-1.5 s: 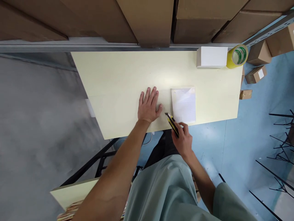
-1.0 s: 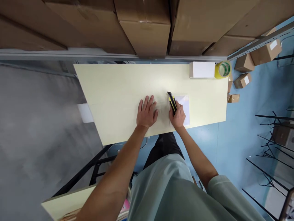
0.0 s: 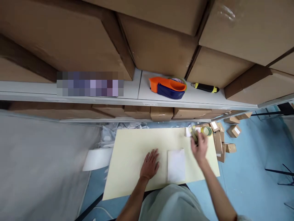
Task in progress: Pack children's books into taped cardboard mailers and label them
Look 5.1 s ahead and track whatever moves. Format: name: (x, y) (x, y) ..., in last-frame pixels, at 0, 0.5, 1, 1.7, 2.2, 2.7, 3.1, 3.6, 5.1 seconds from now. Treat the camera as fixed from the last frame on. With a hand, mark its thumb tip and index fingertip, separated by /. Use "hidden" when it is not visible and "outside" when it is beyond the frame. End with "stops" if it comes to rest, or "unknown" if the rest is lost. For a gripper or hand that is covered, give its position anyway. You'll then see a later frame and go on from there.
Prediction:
yellow and black utility knife: (195, 136) (204, 96) (209, 97) stops
book wrapped in white foam: (176, 166) (176, 166) (176, 166) (179, 166) (192, 173) (199, 187) (197, 197) (186, 198) outside
left hand: (158, 162)/(160, 154) (159, 163)/(161, 154) (159, 162)/(161, 154) (160, 173)/(165, 161) (166, 171)/(166, 161) (180, 183)/(177, 177) (176, 184)/(176, 178) (169, 192)/(165, 195) outside/(134, 218)
right hand: (192, 139)/(197, 130) (206, 100)/(205, 96) (199, 133)/(197, 129) (180, 162)/(184, 162) (191, 168)/(194, 165) (197, 183)/(198, 174) (200, 193)/(196, 179) (190, 189)/(190, 179) outside/(148, 216)

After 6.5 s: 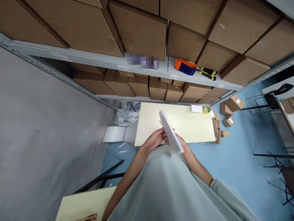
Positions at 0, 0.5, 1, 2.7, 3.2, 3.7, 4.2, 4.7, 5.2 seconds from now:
book wrapped in white foam: (170, 133) (166, 133) (166, 128) (149, 118) (146, 113) (149, 113) stops
left hand: (165, 127)/(167, 132) (161, 126)/(160, 125) (161, 130)/(157, 129) (142, 120)/(141, 116) (141, 116)/(139, 114) (137, 153)/(136, 153) outside/(135, 214) outside outside

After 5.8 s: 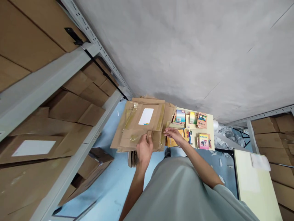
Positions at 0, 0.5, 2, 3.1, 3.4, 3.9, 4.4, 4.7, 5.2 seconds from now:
cardboard mailer box: (143, 122) (175, 125) (278, 205) (271, 203) (273, 205) (268, 204) (276, 210) (271, 208) (269, 220)
left hand: (150, 136)/(150, 135) (177, 131)/(174, 129) (284, 189)/(275, 184) (280, 196)/(278, 190) (281, 205)/(276, 194) (276, 199)/(273, 191) (281, 204)/(293, 202) (281, 204)/(280, 200) (280, 211)/(276, 210)
right hand: (165, 130)/(166, 131) (203, 131)/(202, 128) outside outside outside outside outside outside outside

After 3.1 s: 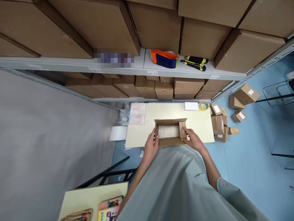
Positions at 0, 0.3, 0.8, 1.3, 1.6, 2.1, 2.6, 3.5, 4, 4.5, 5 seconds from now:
cardboard mailer box: (170, 132) (177, 128) (183, 130) (190, 133) (189, 135) (193, 134) (192, 121) (184, 126) (181, 130) (176, 129) (174, 128)
left hand: (158, 136)/(155, 128) (165, 137)/(160, 128) (162, 135)/(159, 129) (165, 134)/(161, 121) (165, 134)/(163, 128) (173, 131)/(174, 128) (171, 122)/(172, 117) (167, 122)/(168, 117) (166, 126)/(166, 120) stops
right hand: (183, 139)/(182, 126) (184, 139)/(183, 128) (186, 133)/(184, 128) (189, 129)/(187, 122) (187, 133)/(187, 127) (195, 128)/(193, 125) (195, 122)/(194, 117) (191, 119)/(190, 115) (190, 123)/(189, 118) (188, 123)/(187, 117) (170, 84)/(172, 76)

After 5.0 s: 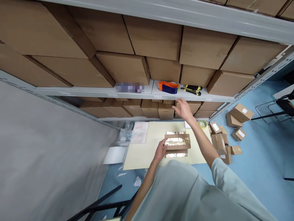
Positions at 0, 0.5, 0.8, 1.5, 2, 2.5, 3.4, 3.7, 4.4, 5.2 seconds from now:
cardboard mailer box: (177, 144) (177, 143) (177, 144) (180, 150) (181, 145) stops
orange and blue tape dispenser: (168, 88) (167, 87) (167, 88) (183, 141) (182, 143) (183, 145) (185, 154) (184, 157) (185, 159) (188, 162)
left hand: (166, 144)/(167, 138) (166, 145)/(167, 139) (166, 145)/(167, 139) (170, 148)/(170, 142) (171, 143)/(173, 144) (175, 145)/(175, 147) (175, 153)/(175, 154) (175, 156)/(175, 158) (176, 162)/(174, 158) (177, 166)/(176, 158)
right hand: (173, 106)/(174, 99) (165, 91)/(170, 89) (166, 93)/(171, 90) (183, 143)/(188, 144) (184, 146)/(188, 146) (185, 148)/(187, 148) (187, 158)/(191, 156) (187, 162)/(193, 158) (187, 166)/(195, 161) (191, 171)/(199, 165)

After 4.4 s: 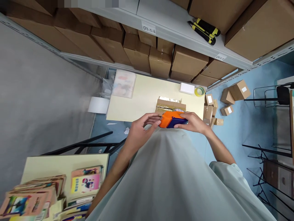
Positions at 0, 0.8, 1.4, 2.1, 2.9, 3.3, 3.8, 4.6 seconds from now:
orange and blue tape dispenser: (173, 120) (176, 123) (178, 123) (180, 122) (179, 124) (180, 122) (181, 121) (166, 112)
left hand: (162, 121)/(160, 117) (161, 124)/(162, 116) (167, 131)/(166, 123) (165, 134)/(168, 122) (165, 138)/(168, 125) (166, 133)/(170, 118) (165, 124)/(172, 115) (147, 108)/(155, 99)
right hand: (173, 127)/(183, 124) (177, 132)/(187, 128) (178, 135)/(183, 129) (180, 135)/(185, 128) (180, 137)/(186, 130) (181, 135)/(185, 129) (181, 133)/(186, 127) (165, 121)/(178, 121)

